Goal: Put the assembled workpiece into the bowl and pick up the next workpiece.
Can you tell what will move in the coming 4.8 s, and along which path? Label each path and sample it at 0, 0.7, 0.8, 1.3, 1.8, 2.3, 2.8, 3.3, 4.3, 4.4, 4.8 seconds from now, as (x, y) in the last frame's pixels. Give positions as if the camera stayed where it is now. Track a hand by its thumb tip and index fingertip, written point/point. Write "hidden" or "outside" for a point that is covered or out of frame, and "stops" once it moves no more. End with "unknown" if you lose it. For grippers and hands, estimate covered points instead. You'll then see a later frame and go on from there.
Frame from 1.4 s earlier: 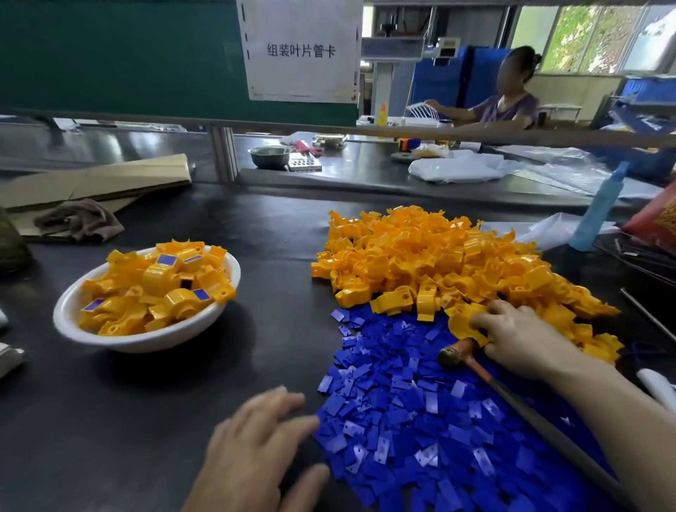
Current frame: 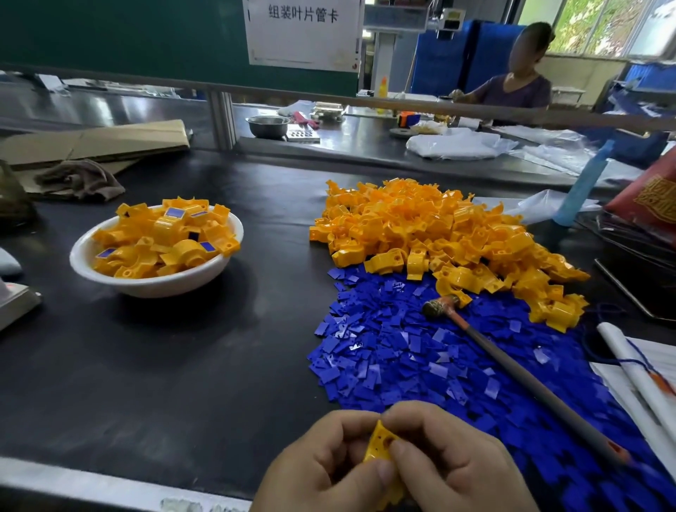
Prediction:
yellow plastic pipe clip: (382, 459) (346, 437) (346, 434) (370, 433) (366, 438) (362, 446) (361, 456) (355, 471) (267, 392) (265, 395) (275, 384)
small blue plastic plate: hidden hidden hidden (383, 420) (373, 423) (371, 424) (369, 430) (366, 433) (280, 380) (280, 381) (287, 372)
small hammer with gray and orange handle: (514, 369) (514, 369) (514, 369) (514, 369) (514, 369) (514, 369) (514, 369) (514, 369) (514, 369) (507, 364) (473, 348)
left hand: (400, 492)/(397, 428) (352, 428)/(346, 391) (356, 422)/(348, 388) (371, 428)/(365, 386) (364, 416)/(369, 397) (370, 420)/(370, 400) (360, 435)/(364, 409) (354, 426)/(356, 413) (290, 384)/(264, 358) (294, 406)/(258, 365) (294, 395)/(275, 377)
right hand: (380, 447)/(368, 417) (433, 368)/(424, 367) (429, 372)/(419, 361) (382, 405)/(381, 403) (375, 418)/(378, 420) (368, 423)/(379, 436) (366, 433)/(373, 422) (364, 431)/(353, 417) (501, 379)/(506, 348) (506, 378)/(506, 349) (468, 381)/(455, 357)

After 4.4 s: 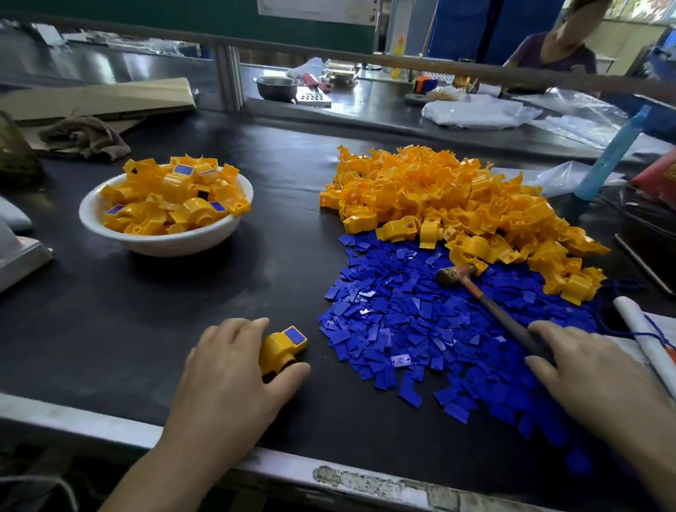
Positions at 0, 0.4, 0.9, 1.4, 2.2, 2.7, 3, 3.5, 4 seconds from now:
yellow plastic pipe clip: (279, 349) (289, 340) (288, 338) (289, 339) (266, 296) (151, 137) (147, 163) (155, 154) (155, 154)
small blue plastic plate: (295, 336) (301, 328) (299, 326) (301, 327) (282, 281) (162, 128) (162, 133) (162, 143) (162, 143)
small hammer with gray and orange handle: (520, 334) (475, 306) (372, 361) (373, 341) (512, 315) (524, 330) stops
left hand: (306, 364)/(270, 324) (306, 353)/(286, 336) (305, 357)/(283, 340) (305, 357)/(283, 341) (288, 310)/(269, 286) (162, 142)/(128, 134) (155, 162)/(126, 166) (280, 287)/(275, 293) (349, 366)/(320, 372)
right hand: (518, 347)/(519, 318) (486, 342)/(473, 320) (396, 388)/(387, 321) (402, 393)/(383, 318) (535, 371)/(527, 324) unknown

